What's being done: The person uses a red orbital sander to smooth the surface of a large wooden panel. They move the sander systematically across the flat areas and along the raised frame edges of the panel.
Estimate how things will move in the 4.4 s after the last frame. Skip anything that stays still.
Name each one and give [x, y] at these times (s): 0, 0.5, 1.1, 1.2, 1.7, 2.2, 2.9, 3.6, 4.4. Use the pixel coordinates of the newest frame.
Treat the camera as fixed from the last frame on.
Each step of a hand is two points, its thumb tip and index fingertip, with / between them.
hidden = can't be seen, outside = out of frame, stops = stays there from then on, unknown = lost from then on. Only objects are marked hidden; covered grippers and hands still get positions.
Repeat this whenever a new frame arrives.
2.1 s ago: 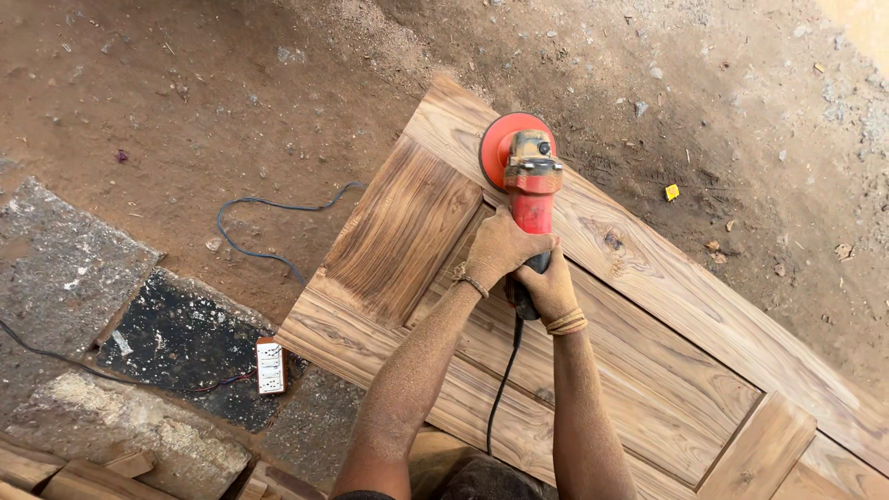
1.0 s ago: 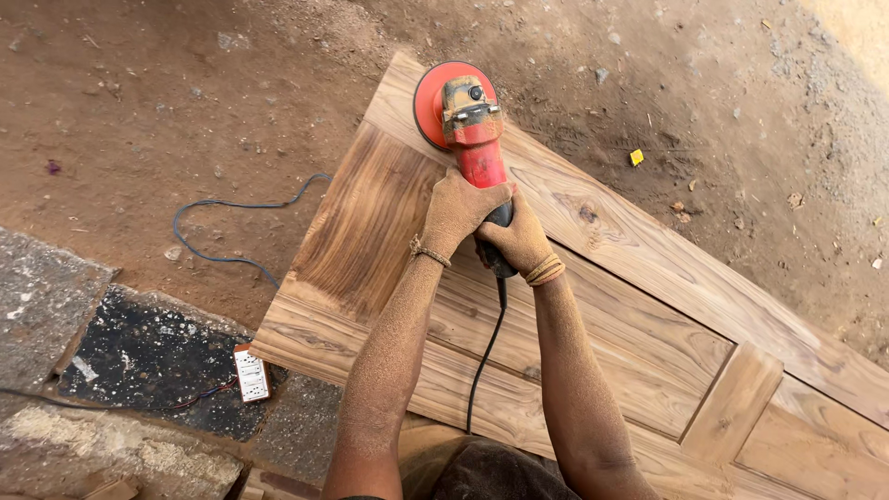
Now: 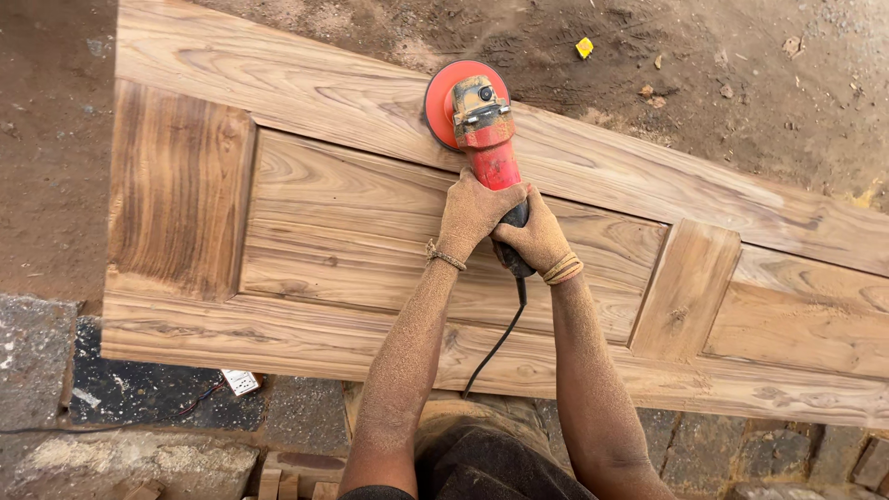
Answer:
red orbital sander: [485, 140] [623, 168] [721, 228] [688, 214] [405, 122] [236, 78] [193, 87] [432, 111] [721, 163]
left hand: [525, 189]/[479, 175] [659, 216]/[606, 197] [722, 277]/[681, 243] [692, 268]/[651, 236] [443, 182]/[401, 164] [290, 124]/[271, 128] [259, 126]/[236, 131] [479, 161]/[434, 153] [752, 216]/[693, 198]
right hand: [493, 228]/[510, 191] [619, 244]/[631, 213] [684, 279]/[687, 263] [654, 273]/[660, 255] [397, 212]/[413, 183] [271, 177]/[296, 111] [245, 184]/[271, 114] [446, 206]/[472, 161] [706, 241]/[715, 221]

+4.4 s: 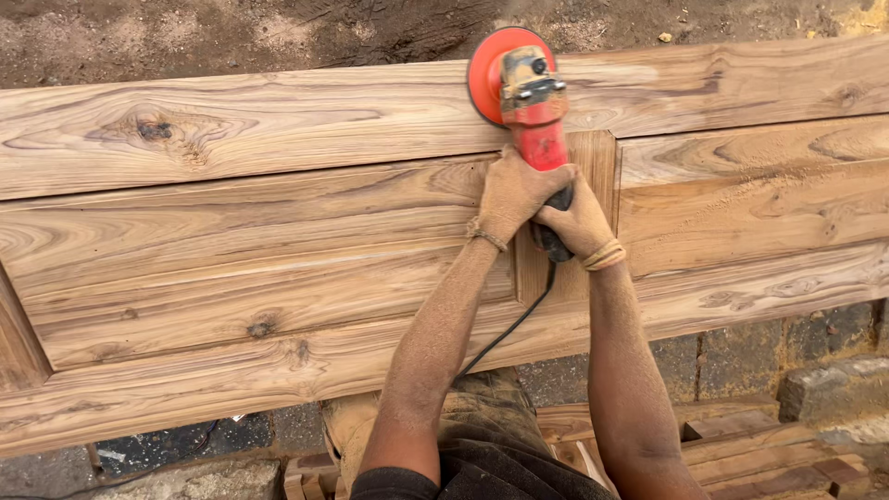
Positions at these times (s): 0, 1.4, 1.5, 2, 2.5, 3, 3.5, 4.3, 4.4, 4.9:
red orbital sander: [532, 115] [161, 174] [79, 171] outside [34, 358] outside outside [52, 303] [32, 288] outside
left hand: [574, 170]/[525, 159] [221, 231]/[205, 216] [154, 215]/[148, 206] [2, 204]/[36, 209] [54, 347]/[103, 350] [19, 264]/[70, 265] [64, 95]/[77, 116] [64, 293]/[108, 299] [48, 278]/[95, 285] [27, 117]/[56, 132]
right hand: [533, 209]/[549, 181] [208, 272]/[217, 235] [144, 268]/[149, 226] [6, 286]/[1, 248] [125, 373]/[107, 328] [79, 313]/[81, 270] [87, 182]/[92, 151] [133, 325]/[115, 280] [119, 314]/[98, 269] [38, 207]/[40, 172]

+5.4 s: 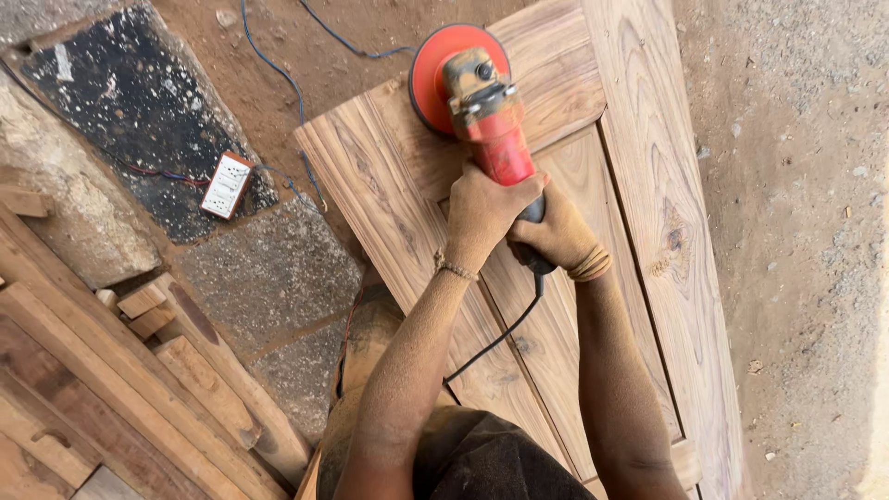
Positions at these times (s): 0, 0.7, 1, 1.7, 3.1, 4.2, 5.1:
red orbital sander: [488, 122] [513, 122] [435, 184] [653, 114] [513, 136] [536, 145] [533, 161]
left hand: [544, 179]/[485, 165] [560, 186]/[505, 175] [496, 231]/[448, 219] [668, 184]/[623, 151] [565, 192]/[515, 164] [577, 203]/[521, 175] [584, 222]/[537, 188]
right hand: [511, 219]/[522, 187] [519, 228]/[526, 194] [470, 283]/[481, 234] [608, 204]/[658, 158] [522, 236]/[553, 165] [535, 241]/[550, 188] [539, 258]/[570, 186]

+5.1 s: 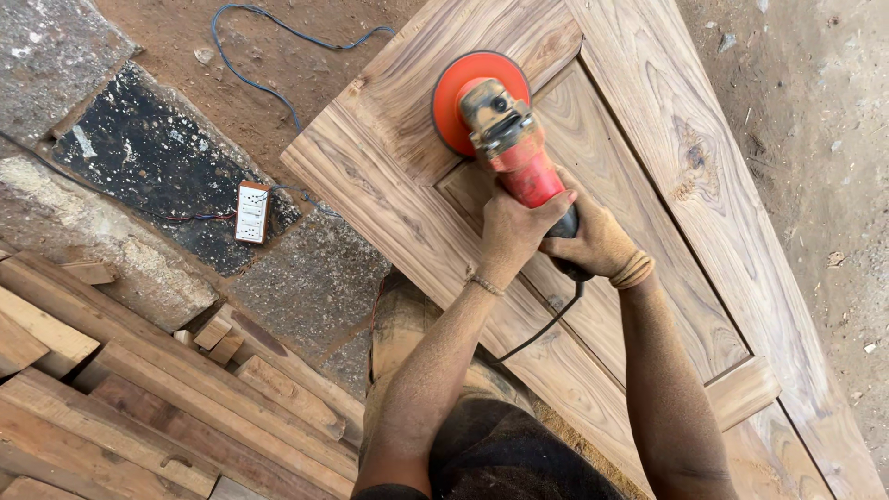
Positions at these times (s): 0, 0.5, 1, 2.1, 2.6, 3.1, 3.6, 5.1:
red orbital sander: [510, 149] [636, 83] [496, 171] [628, 107] [535, 184] [609, 123] [540, 178] [521, 130]
left hand: [574, 197]/[523, 171] [673, 150]/[613, 128] [555, 220]/[495, 186] [677, 164]/[615, 147] [588, 236]/[531, 210] [649, 186]/[590, 165] [596, 237]/[537, 209] [565, 195]/[505, 167]
right hand: [539, 242]/[553, 163] [616, 184]/[635, 144] [523, 268]/[527, 209] [630, 203]/[640, 160] [554, 271]/[565, 211] [605, 222]/[620, 174] [554, 274]/[561, 222] [522, 236]/[529, 194]

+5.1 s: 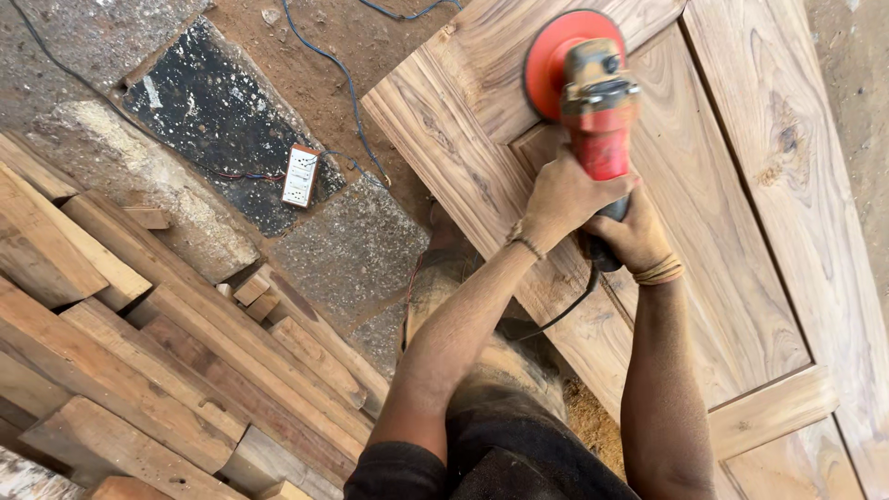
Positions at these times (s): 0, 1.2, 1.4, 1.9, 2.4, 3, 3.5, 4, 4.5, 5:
red orbital sander: [594, 115] [488, 132] [501, 182] [649, 402] [712, 416] [657, 85] [669, 38] [742, 149] [643, 31] [689, 104]
left hand: [634, 181]/[571, 154] [538, 189]/[492, 176] [555, 236]/[517, 227] [661, 466]/[625, 412] [693, 480]/[672, 424] [670, 165]/[622, 142] [692, 123]/[626, 90] [743, 221]/[684, 178] [677, 111]/[612, 84] [701, 184]/[639, 154]
right hand: [586, 219]/[595, 181] [504, 228]/[521, 184] [518, 275]/[529, 232] [610, 466]/[631, 438] [628, 436]/[653, 435] [605, 182]/[671, 132] [635, 139]/[692, 83] [684, 220]/[740, 187] [610, 142]/[667, 83] [643, 196]/[698, 156]

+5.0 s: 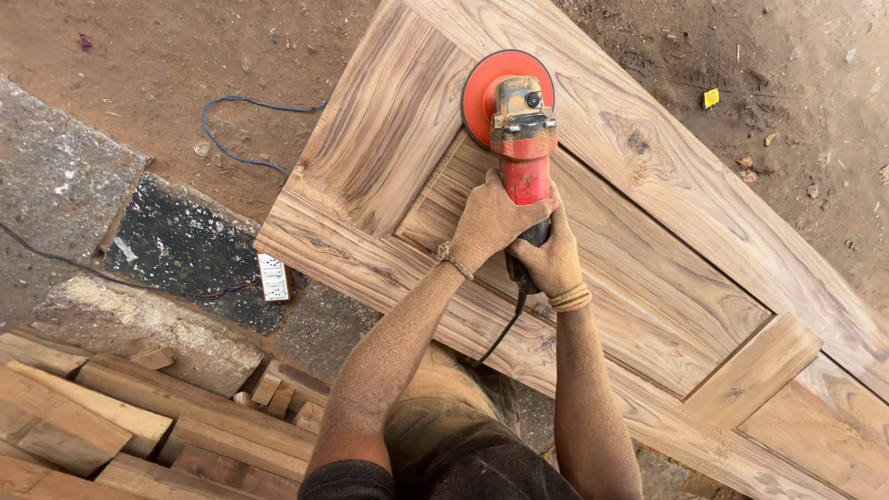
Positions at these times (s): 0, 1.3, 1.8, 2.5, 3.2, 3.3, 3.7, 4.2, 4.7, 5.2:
red orbital sander: [520, 143] [428, 247] [457, 82] [662, 222] [661, 227] [594, 189] [446, 60] [675, 241] [527, 100] [371, 246]
left hand: [553, 212]/[503, 191] [482, 285]/[441, 261] [506, 141]/[455, 117] [675, 277]/[630, 245] [656, 282]/[621, 248] [602, 251]/[564, 219] [486, 129]/[456, 122] [662, 293]/[632, 253] [552, 174]/[500, 145] [439, 276]/[419, 267]
right hand: [508, 240]/[547, 182] [460, 326]/[472, 257] [462, 179]/[492, 120] [630, 287]/[653, 264] [606, 280]/[621, 269] [546, 259]/[567, 244] [446, 173]/[475, 136] [621, 281]/[634, 267] [497, 199]/[527, 173] [427, 323]/[436, 271]

